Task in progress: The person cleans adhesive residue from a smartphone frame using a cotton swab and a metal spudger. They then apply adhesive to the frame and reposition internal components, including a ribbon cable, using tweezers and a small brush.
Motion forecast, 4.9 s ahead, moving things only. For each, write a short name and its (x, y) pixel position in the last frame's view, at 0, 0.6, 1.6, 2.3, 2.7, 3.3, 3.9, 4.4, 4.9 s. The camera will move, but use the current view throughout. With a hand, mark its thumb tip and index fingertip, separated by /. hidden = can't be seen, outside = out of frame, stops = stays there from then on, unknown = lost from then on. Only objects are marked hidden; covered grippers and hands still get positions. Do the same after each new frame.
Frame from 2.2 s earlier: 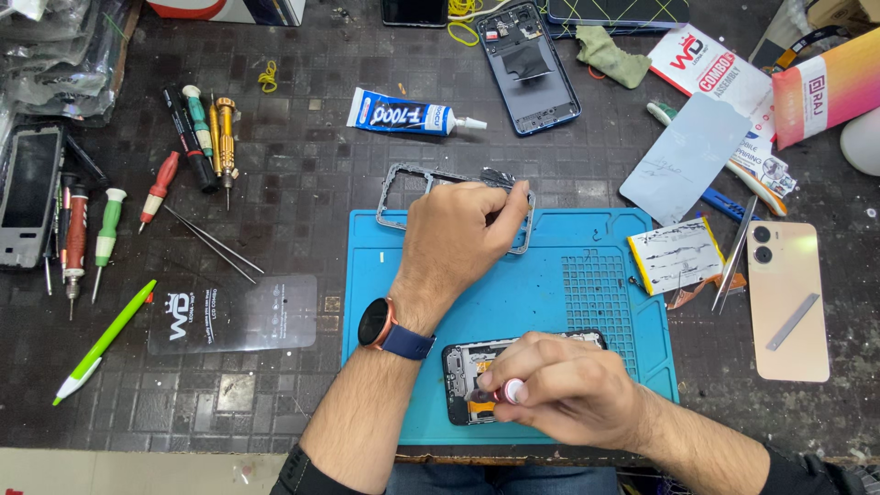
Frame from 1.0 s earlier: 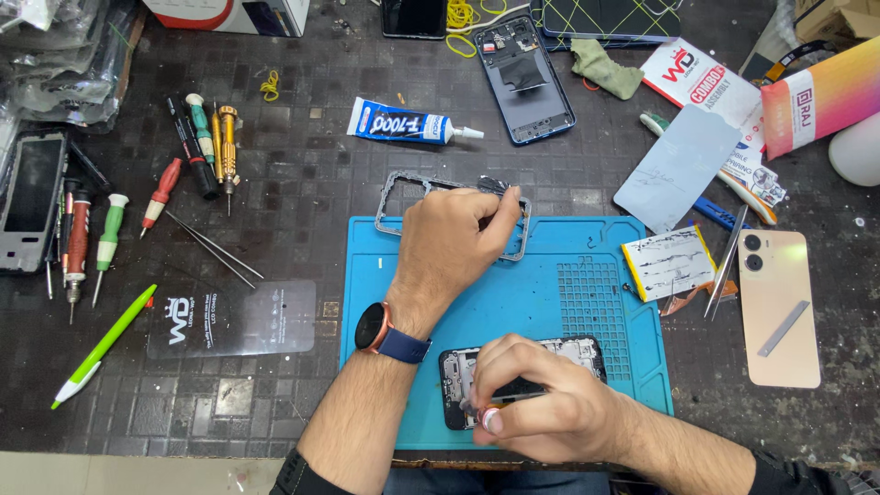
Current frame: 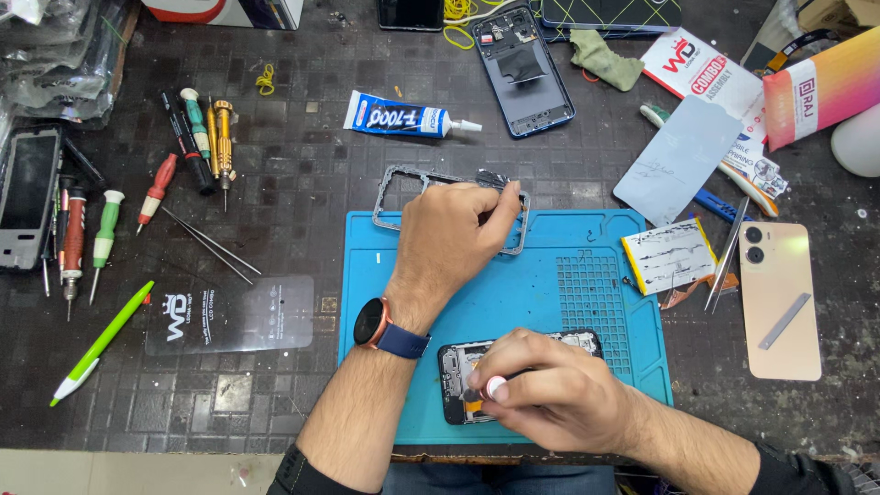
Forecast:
red precision screwdriver with pale cap: (488, 391) (480, 396) (473, 396) (481, 401) (485, 399) (553, 294) (596, 253) (603, 230) (619, 192)
left hand: (514, 189)/(492, 227) (513, 189)/(492, 222) (506, 193)/(487, 222) (507, 192)/(485, 227) (507, 193)/(485, 228) (519, 199)/(506, 243) (538, 219)/(503, 254) (505, 203)/(470, 231) (493, 208)/(461, 228)
right hand: (482, 412)/(498, 390) (481, 411)/(487, 388) (465, 415)/(473, 393) (466, 418)/(488, 394) (470, 417)/(486, 393) (545, 311)/(591, 279) (586, 260)/(648, 234) (582, 239)/(592, 203) (609, 210)/(611, 174)

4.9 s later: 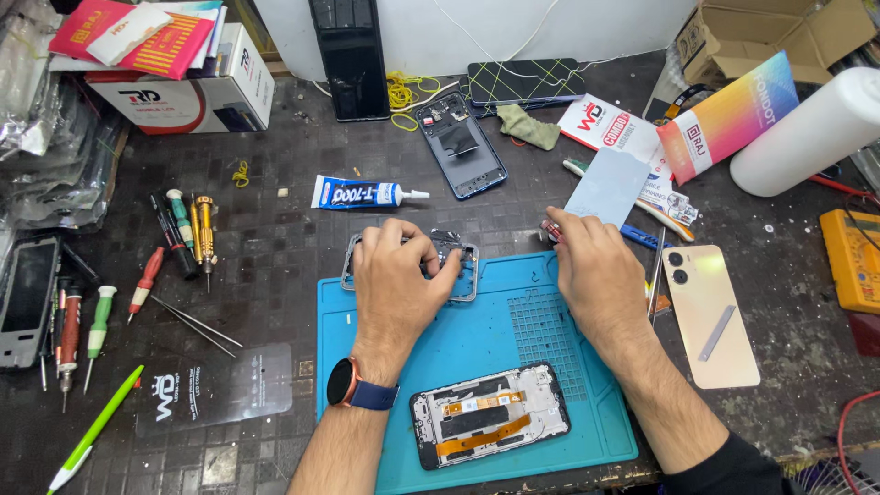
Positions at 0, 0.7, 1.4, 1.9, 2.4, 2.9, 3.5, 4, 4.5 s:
red precision screwdriver with pale cap: (554, 231) (579, 245) stops
flat metal spudger: (716, 333) (732, 333) (741, 332) (746, 329) (755, 329) (757, 325) (625, 318) (435, 377) (437, 383)
left hand: (455, 256)/(429, 277) (465, 250)/(444, 263) (465, 248)/(447, 260) (462, 246)/(442, 260) (470, 246)/(452, 258) (473, 247)/(454, 260) (462, 239)/(446, 254) (451, 231)/(436, 248) (446, 230)/(432, 247)
right hand: (558, 245)/(554, 215) (697, 278)/(730, 279) (734, 359)/(761, 369) (742, 349)/(763, 360) (768, 352)/(778, 361) (771, 356)/(788, 347) (581, 361)/(606, 338) (460, 380)/(437, 371) (465, 389)/(449, 376)

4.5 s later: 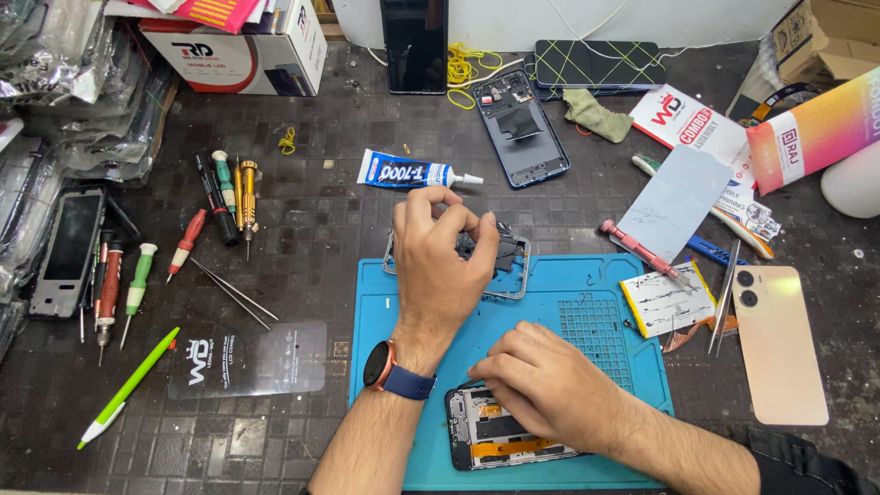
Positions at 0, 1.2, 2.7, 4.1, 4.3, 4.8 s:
flat metal spudger: (467, 381) (464, 384) (451, 390) (462, 386) (463, 388) (461, 414)
small black speaker module: (458, 432) (458, 432) (458, 432) (458, 432) (458, 432) (467, 448)
left hand: (492, 221)/(474, 238) (496, 221)/(478, 237) (472, 475)/(431, 406) (475, 485)/(444, 402) (477, 484)/(442, 394) (474, 485)/(445, 432)
right hand: (493, 389)/(479, 375) (480, 397)/(470, 383) (479, 393)/(448, 386) (477, 382)/(456, 382) (475, 385)/(454, 385) (497, 406)/(462, 415)

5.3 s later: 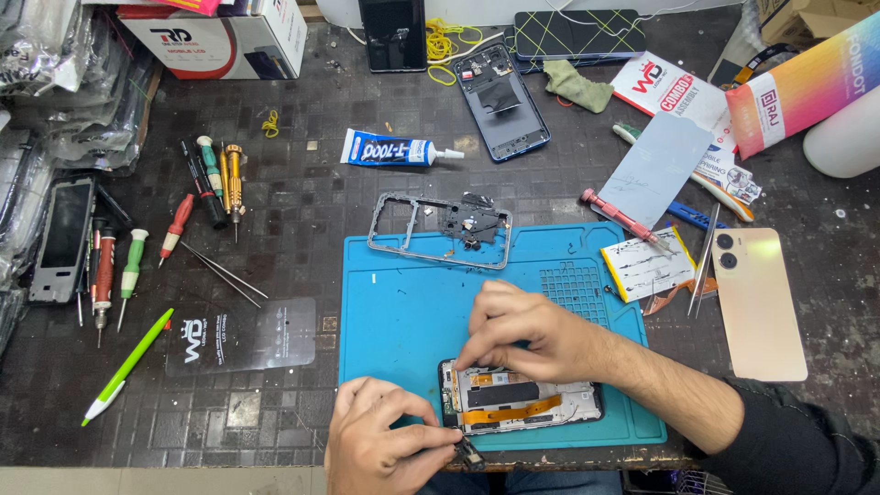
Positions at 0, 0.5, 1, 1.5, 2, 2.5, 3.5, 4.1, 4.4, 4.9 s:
flat metal spudger: (458, 368) (479, 330) (622, 167) (614, 172) (590, 188) (576, 202) stops
small black speaker module: (466, 451) (458, 470) (523, 269) (465, 252) (472, 252) (475, 274) (465, 236) (461, 225) stops
left hand: (450, 450)/(451, 435) (437, 453)/(434, 433) (494, 270)/(510, 251) (443, 238)/(456, 230) (450, 235)/(460, 229) (450, 261)/(460, 258) (441, 241)/(445, 240) (436, 226)/(436, 224) (485, 271)/(465, 273) (536, 378)/(529, 358)
right hand: (480, 363)/(462, 367) (491, 323)/(476, 324) (640, 166)/(623, 161) (635, 169)/(620, 166) (611, 187)/(600, 183) (593, 199)/(584, 197) (588, 205)/(579, 203) (586, 208)/(576, 205) (587, 207)/(577, 203) (591, 204)/(584, 197)

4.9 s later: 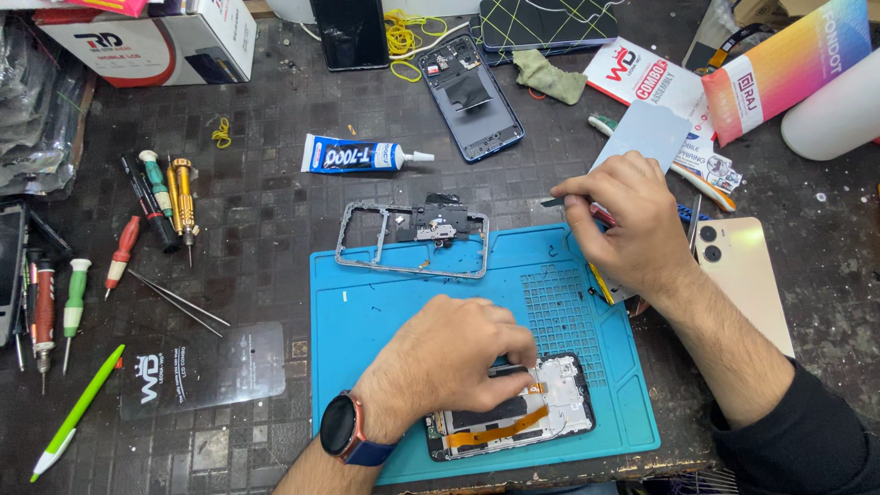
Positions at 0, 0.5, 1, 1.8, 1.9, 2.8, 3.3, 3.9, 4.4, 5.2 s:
opened phone chassis with orange ribbon cables: (507, 407) (507, 407) (507, 407) (495, 372) (493, 362) (546, 328) (443, 270) (421, 260) (416, 257) (492, 285)
flat metal spudger: (554, 202) (553, 201) (551, 202) (540, 268) (537, 283) (574, 239) (626, 174) (576, 231) (537, 275) (536, 237)
left hand: (526, 386)/(518, 365) (517, 376)/(514, 363) (505, 368)/(492, 364) (487, 333)/(476, 330) (484, 326)/(476, 323) (537, 343)/(562, 328) (424, 263)/(488, 235) (401, 247)/(461, 211) (403, 248)/(454, 206) (511, 302)/(529, 259)
right hand: (572, 200)/(565, 194) (572, 202)/(563, 197) (571, 201)/(564, 195) (541, 303)/(534, 274) (535, 314)/(528, 290) (569, 255)/(564, 264) (626, 183)/(616, 180) (540, 281)/(538, 269) (543, 281)/(536, 265) (537, 257)/(545, 229)

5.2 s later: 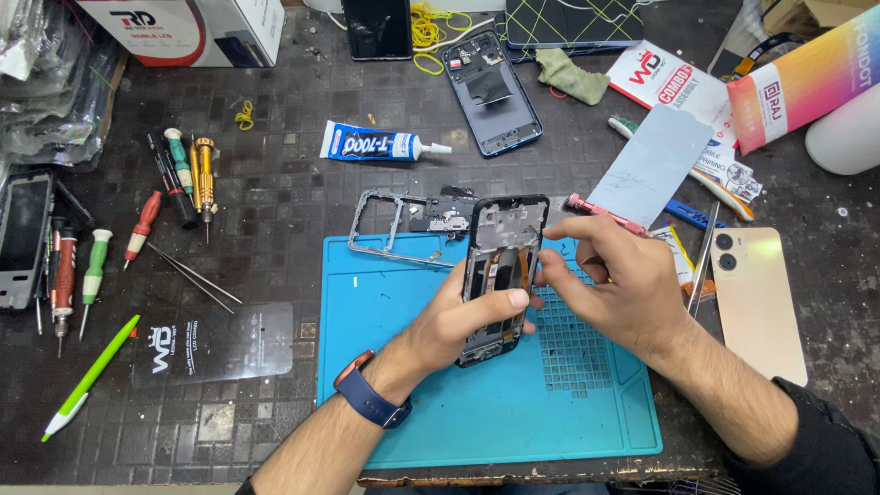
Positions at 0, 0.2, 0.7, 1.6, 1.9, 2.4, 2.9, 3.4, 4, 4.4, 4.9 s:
opened phone chassis with orange ribbon cables: (500, 279) (513, 288) (534, 297) (528, 298) (478, 271) (456, 260) (456, 260) (467, 272) (464, 266) (454, 263) (459, 269)
flat metal spudger: (547, 237) (551, 238) (559, 247) (572, 263) (611, 274) (636, 295) (644, 307) (656, 282) hidden hidden hidden
thin black antenna cable: hidden hidden hidden hidden hidden hidden hidden hidden hidden (553, 305) (577, 360)
left hand: (519, 299)/(539, 259) (540, 339)/(537, 248) (575, 417)/(530, 263) (551, 341)/(549, 254) (491, 293)/(518, 227) (467, 277)/(494, 217) (464, 274)/(490, 213) (468, 293)/(505, 220) (462, 301)/(501, 222) (444, 280)/(492, 212) (441, 283)/(507, 224)
right hand: (547, 256)/(557, 228) (556, 245)/(565, 232) (551, 264)/(561, 244) (570, 262)/(583, 253) (595, 271)/(603, 264) (628, 287)/(643, 278) (644, 288)/(654, 282) (647, 284)/(651, 265) (526, 318)/(524, 294) (538, 316)/(529, 299) (529, 332)/(522, 328)

